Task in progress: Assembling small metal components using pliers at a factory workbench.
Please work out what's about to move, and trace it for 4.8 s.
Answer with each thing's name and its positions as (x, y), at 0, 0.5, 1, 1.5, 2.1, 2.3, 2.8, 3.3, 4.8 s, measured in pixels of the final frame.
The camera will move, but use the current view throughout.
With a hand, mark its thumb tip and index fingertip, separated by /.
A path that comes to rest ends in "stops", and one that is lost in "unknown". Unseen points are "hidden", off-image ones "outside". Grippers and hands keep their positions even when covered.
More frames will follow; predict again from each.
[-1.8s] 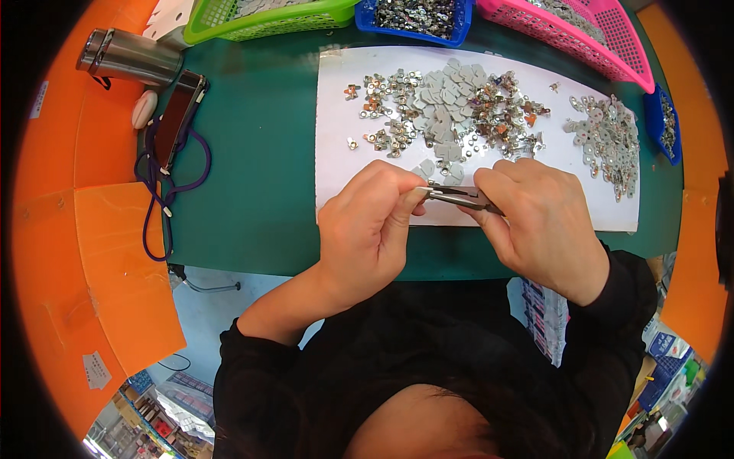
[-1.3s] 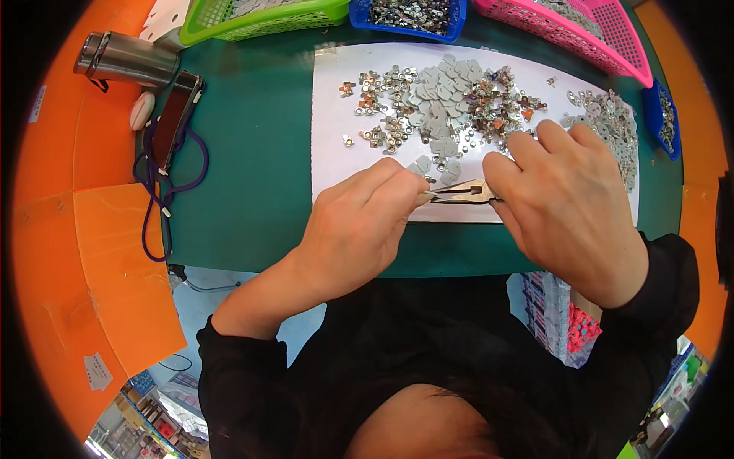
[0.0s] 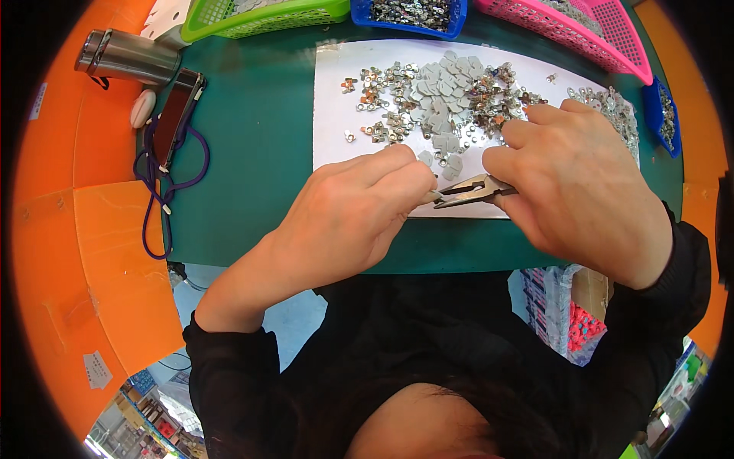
yellow-handled needle-nose pliers: (483, 188) (481, 186) (469, 232) (468, 216) (504, 163) (529, 173) (498, 196) (502, 208) (478, 201)
small grey mica plate: (434, 196) (436, 190) (407, 187) (382, 185) (404, 186) (446, 193) (451, 195) (446, 204) (441, 201)
small metal terminal clip: hidden hidden hidden hidden (471, 148) (465, 172) (454, 183) (445, 198) (443, 197)
left hand: (406, 199)/(418, 191) (411, 193)/(422, 185) (414, 240)/(412, 237) (372, 189)/(387, 185) (396, 190)/(409, 180) (433, 192)/(447, 177) (440, 200)/(439, 192) (432, 200)/(437, 189) (425, 201)/(432, 187)
right hand: (518, 195)/(524, 178) (512, 194)/(519, 176) (512, 217)/(517, 219) (475, 189)/(461, 175) (491, 161)/(486, 148) (485, 173)/(482, 164) (492, 195)/(476, 174) (474, 203)/(467, 192) (446, 222)/(482, 195)

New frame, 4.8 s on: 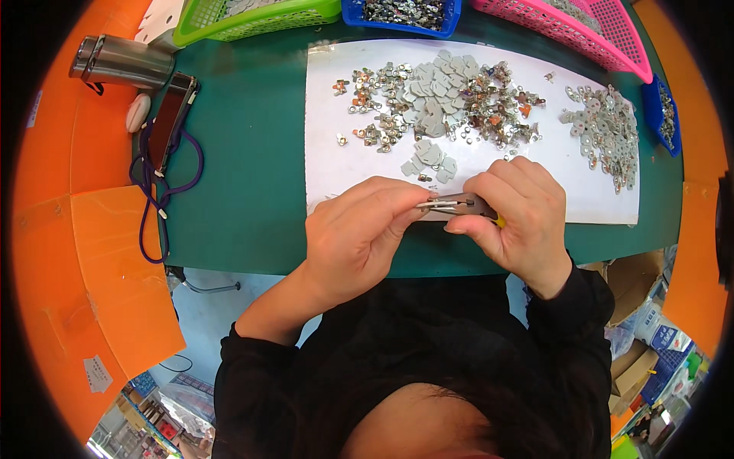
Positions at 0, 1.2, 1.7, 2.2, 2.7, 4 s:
yellow-handled needle-nose pliers: (473, 204) (475, 185) (489, 190) (478, 206) (479, 209) (463, 223)
small grey mica plate: (434, 205) (430, 199) (427, 208) (425, 223) (426, 236) (427, 238)
left hand: (417, 205)/(424, 191) (413, 179)/(404, 204) (420, 190)/(408, 205) (412, 212)/(405, 212) (418, 223)/(412, 222) (429, 217)/(410, 228)
right hand: (440, 226)/(477, 197) (459, 204)/(505, 169) (475, 210)/(507, 181) (476, 228)/(506, 201) (466, 234)/(514, 204) (467, 240)/(504, 224)

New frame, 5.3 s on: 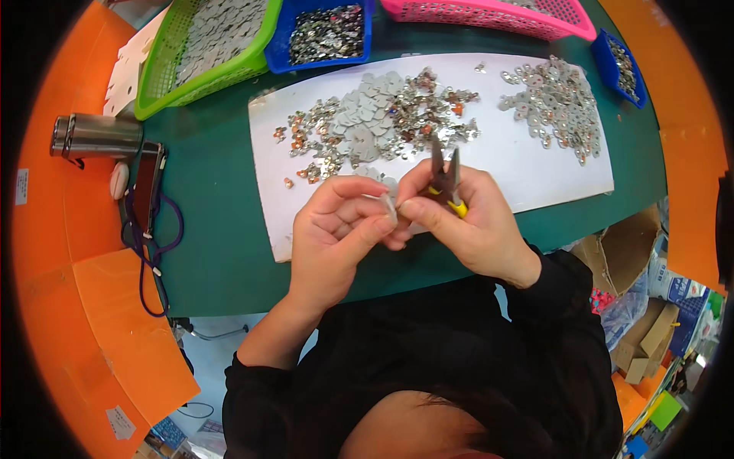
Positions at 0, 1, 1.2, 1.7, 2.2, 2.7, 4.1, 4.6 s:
yellow-handled needle-nose pliers: (445, 184) (448, 185) (446, 188) (451, 193) (441, 212) (454, 200) (471, 177) (437, 244)
left hand: (384, 220)/(378, 184) (383, 221)/(394, 201) (389, 224)/(397, 201) (361, 198)/(381, 203) (371, 201)/(389, 210) (382, 210)/(395, 205) (367, 191)/(356, 173) (351, 185)/(366, 161)
right hand: (404, 211)/(399, 209) (406, 207)/(407, 195) (408, 206)/(414, 198) (407, 207)/(407, 185) (405, 218)/(395, 201) (422, 208)/(427, 196) (460, 175)/(455, 163) (410, 213)/(405, 192)

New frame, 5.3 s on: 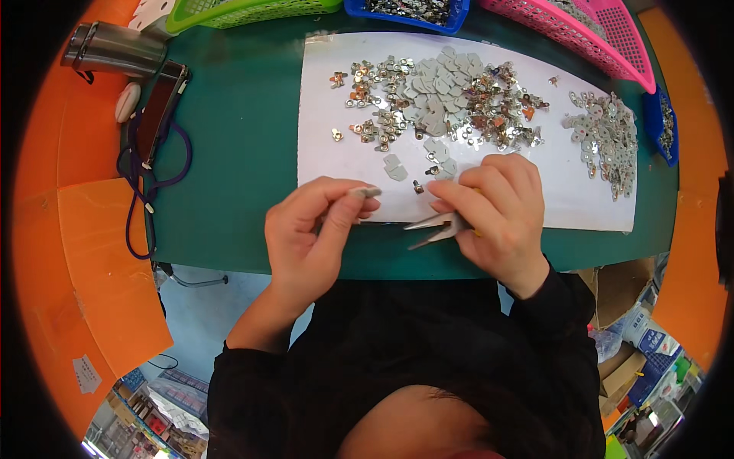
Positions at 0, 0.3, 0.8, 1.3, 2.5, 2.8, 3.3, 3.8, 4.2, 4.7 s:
yellow-handled needle-nose pliers: (452, 224) (447, 234) (479, 217) (469, 204) (458, 199) (469, 193) (498, 178) (513, 160) (492, 169) (448, 186)
small grey mica plate: (368, 192) (369, 187) (377, 186) (385, 190) (393, 189) (393, 188) (414, 161) (439, 189) (363, 141) (373, 154)
small metal terminal clip: (419, 186) (429, 188) (446, 191) (445, 188) (441, 182) (442, 178) (448, 165) (454, 147) hidden hidden
left hand: (361, 199)/(369, 190) (358, 190)/(368, 181) (363, 193)/(371, 184) (368, 194)/(379, 188) (380, 194)/(387, 188) (378, 193)/(387, 187) (405, 170)/(417, 167) (425, 193)/(438, 178) (355, 153)/(368, 137) (360, 165)/(373, 151)
right hand: (446, 201)/(440, 185) (445, 211)/(438, 199) (477, 207)/(462, 189) (484, 204)/(463, 185) (477, 193)/(457, 175) (484, 191)/(462, 172) (472, 170)/(470, 158) (469, 155)/(472, 147) (478, 164)/(473, 147) (463, 182)/(441, 164)

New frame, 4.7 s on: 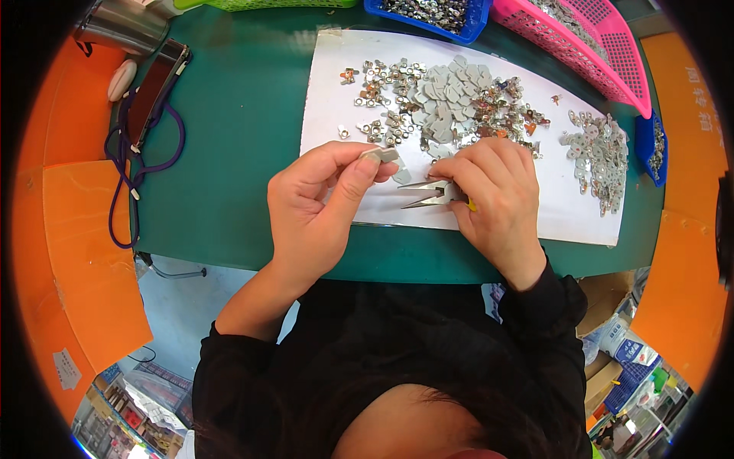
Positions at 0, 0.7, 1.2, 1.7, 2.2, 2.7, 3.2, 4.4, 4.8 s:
yellow-handled needle-nose pliers: (447, 192) (503, 183) (505, 192) (497, 193) (488, 195) (503, 189) (476, 226) (492, 211) (479, 205)
small grey mica plate: (382, 155) (419, 168) (421, 172) (414, 170) (410, 169) (451, 209) (445, 256) (417, 211) (421, 211)
small metal terminal clip: (441, 172) (450, 169) (452, 172) (444, 171) (443, 171) (459, 210) (449, 251) (420, 205) (424, 210)
left hand: (369, 164)/(381, 151) (394, 166)/(421, 178) (401, 169)/(429, 178) (388, 165)/(426, 175) (389, 164)/(419, 172) (435, 207)/(441, 207) (425, 249)/(438, 236) (391, 200)/(424, 180) (403, 194)/(416, 185)
right hand: (462, 189)/(444, 170) (460, 172)/(459, 166) (463, 173)/(470, 171) (462, 176)/(461, 169) (463, 173)/(461, 171) (470, 206)/(477, 203) (472, 257)/(467, 236) (473, 195)/(482, 165) (486, 176)/(497, 149)

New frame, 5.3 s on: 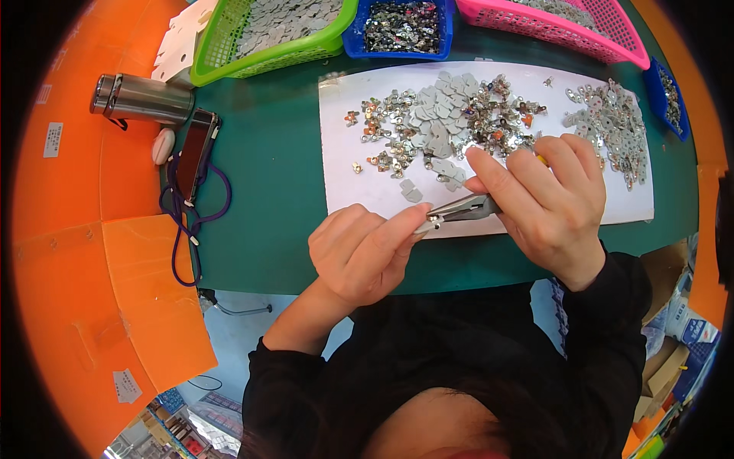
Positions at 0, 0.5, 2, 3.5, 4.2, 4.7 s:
yellow-handled needle-nose pliers: (479, 205) (494, 198) (463, 212) (527, 182) (488, 222) (516, 197)
small grey mica plate: (427, 226) (409, 201) (412, 203) (439, 189) (456, 215) (445, 206)
small metal terminal clip: (436, 221) (420, 199) (428, 203) hidden hidden hidden
left hand: (409, 217)/(420, 199) (401, 206)/(411, 194) (412, 204)/(413, 206) (434, 190)/(447, 192) (444, 222)/(453, 209) (435, 212)/(449, 189)
right hand: (487, 180)/(482, 152) (487, 192)/(485, 174) (458, 226)/(475, 219) (528, 184)/(520, 166) (501, 211)/(483, 201) (511, 208)/(507, 181)

